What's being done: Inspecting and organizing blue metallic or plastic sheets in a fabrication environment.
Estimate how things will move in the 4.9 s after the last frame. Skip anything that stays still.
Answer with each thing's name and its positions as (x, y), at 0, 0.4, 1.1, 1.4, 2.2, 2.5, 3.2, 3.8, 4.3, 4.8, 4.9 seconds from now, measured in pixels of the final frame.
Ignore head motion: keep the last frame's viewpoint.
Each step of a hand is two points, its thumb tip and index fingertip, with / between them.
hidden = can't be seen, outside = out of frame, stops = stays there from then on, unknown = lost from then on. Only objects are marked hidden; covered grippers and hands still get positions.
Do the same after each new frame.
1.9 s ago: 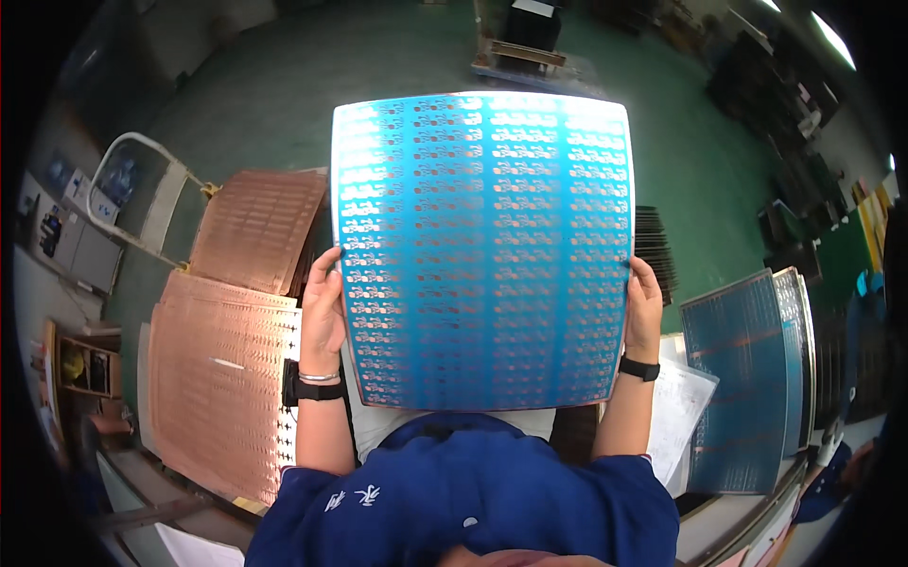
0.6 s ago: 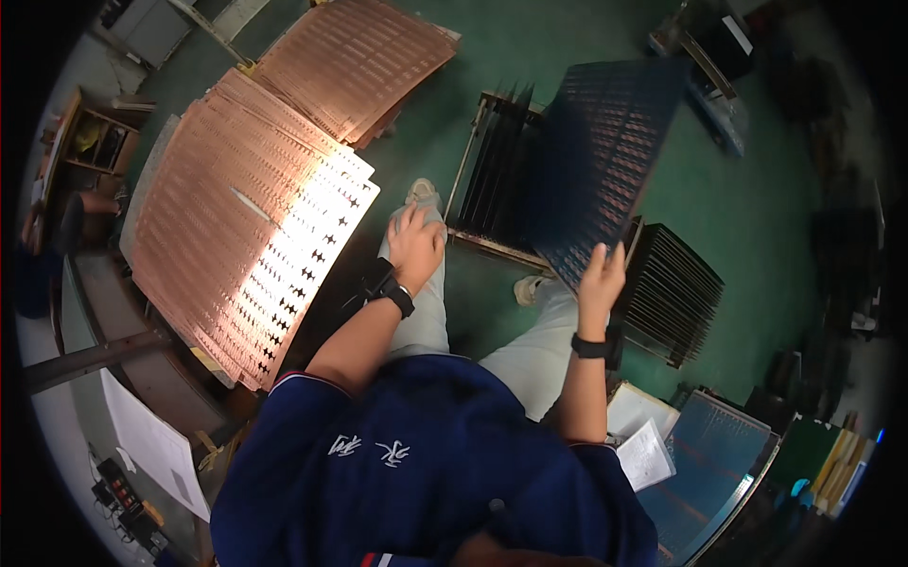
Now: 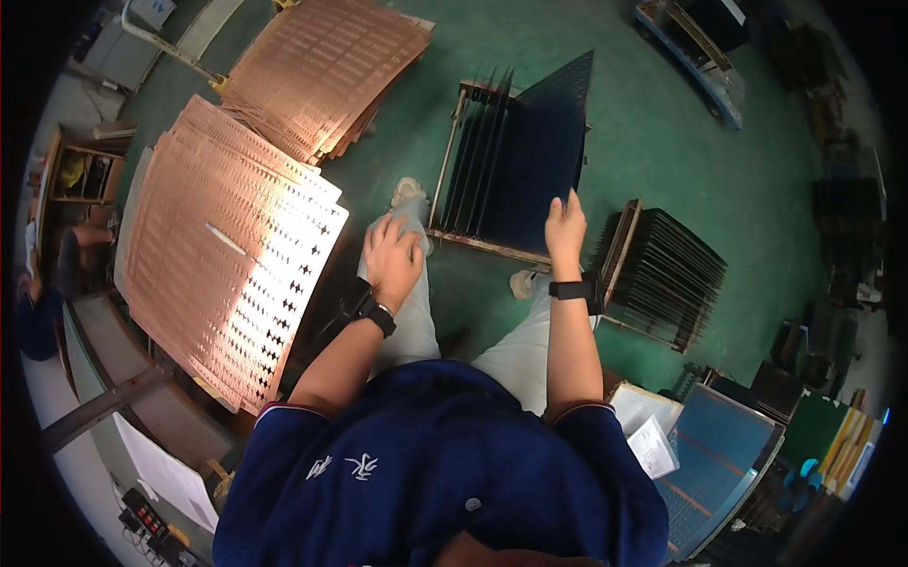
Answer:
blue circuit-patterned sheet: hidden (497, 155) (578, 159) (598, 217) (615, 226) (598, 249) (610, 280) (618, 279) (588, 238) (578, 158) (555, 158)
left hand: (413, 244)/(416, 239) (416, 248)/(419, 242) (420, 244)/(424, 239) (433, 198)/(460, 191) (415, 235)/(442, 205) (416, 193)/(434, 172) (430, 228)/(442, 204) (413, 228)/(423, 216) (419, 197)/(425, 181) (413, 236)/(418, 228) (415, 236)/(420, 229)
right hand: (554, 198)/(564, 184) (488, 212)/(496, 190) (670, 256)/(658, 234) (697, 357)/(691, 329) (713, 327)/(708, 300) (695, 332)/(697, 308) (716, 320)/(708, 293) (725, 334)/(727, 312) (668, 366)/(662, 332) (594, 257)/(600, 242) (566, 242)/(577, 225)

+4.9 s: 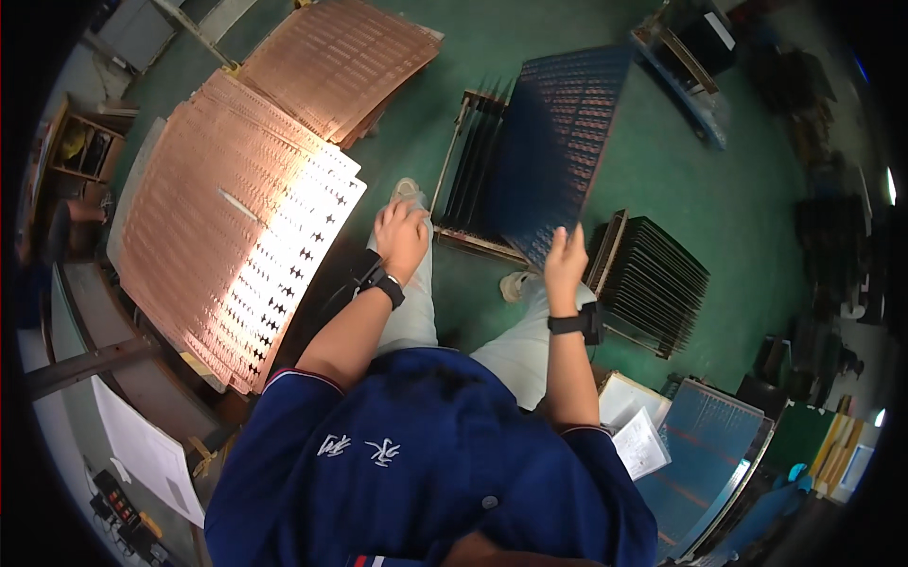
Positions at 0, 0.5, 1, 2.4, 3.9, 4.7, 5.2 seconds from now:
blue circuit-patterned sheet: (553, 153) (529, 154) (515, 144) hidden hidden hidden hidden
blue circuit-patterned sheet: hidden hidden hidden (581, 204) (591, 232) (600, 232) (587, 223)
left hand: (418, 222)/(423, 216) (418, 223)/(422, 217) (418, 227)/(420, 221) (437, 169)/(452, 154) (429, 173)/(447, 152) (414, 173)/(426, 151) (406, 168)/(411, 153)
right hand: (562, 229)/(571, 215) (551, 201)/(556, 188) (516, 186)/(527, 173) (683, 334)/(673, 309) (720, 306)/(707, 271) (707, 328)/(714, 302) (702, 341)/(688, 289)

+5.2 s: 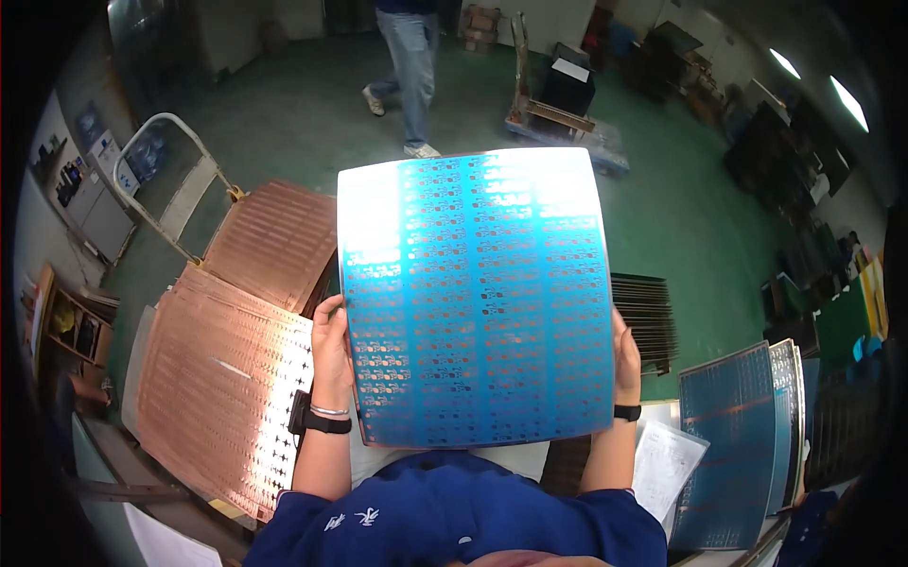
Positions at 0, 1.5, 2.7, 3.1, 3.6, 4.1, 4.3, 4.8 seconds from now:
blue circuit-patterned sheet: (475, 295) (515, 244) hidden hidden hidden hidden hidden hidden
blue circuit-patterned sheet: hidden hidden (406, 278) (408, 263) (496, 283) (486, 301) (486, 295) (498, 257)
left hand: (341, 310)/(341, 299) (375, 357)/(374, 343) (372, 362)/(371, 358) (377, 359)/(377, 354) (379, 326)/(388, 319) (371, 309)/(384, 296) (363, 312)/(376, 296) (369, 306)/(371, 299)
right hand: (629, 327)/(601, 298) (559, 307)/(557, 295) (414, 321)/(416, 295) (422, 310)/(425, 299) (628, 331)/(615, 316) (629, 356)/(612, 335) (627, 347)/(607, 339) (638, 323)/(640, 308)

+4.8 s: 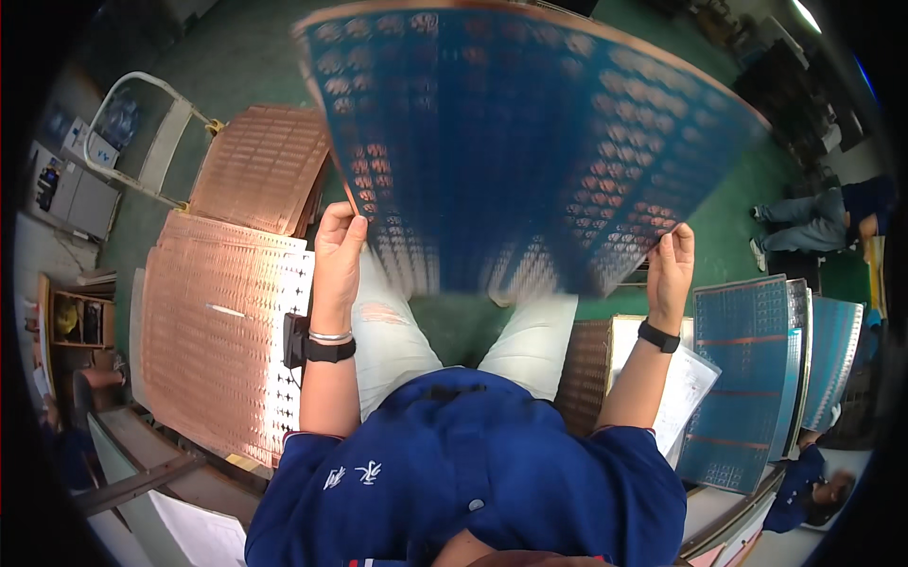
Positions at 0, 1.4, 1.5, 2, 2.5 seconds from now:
blue circuit-patterned sheet: (511, 149) (482, 191) (479, 193) (483, 188) (493, 192)
left hand: (362, 215)/(364, 206) (336, 209)/(331, 186) (336, 211)/(329, 188) (350, 211)/(359, 181) (350, 205)/(354, 179)
right hand: (665, 233)/(667, 217) (643, 260)/(616, 246) (638, 257)/(613, 246) stops

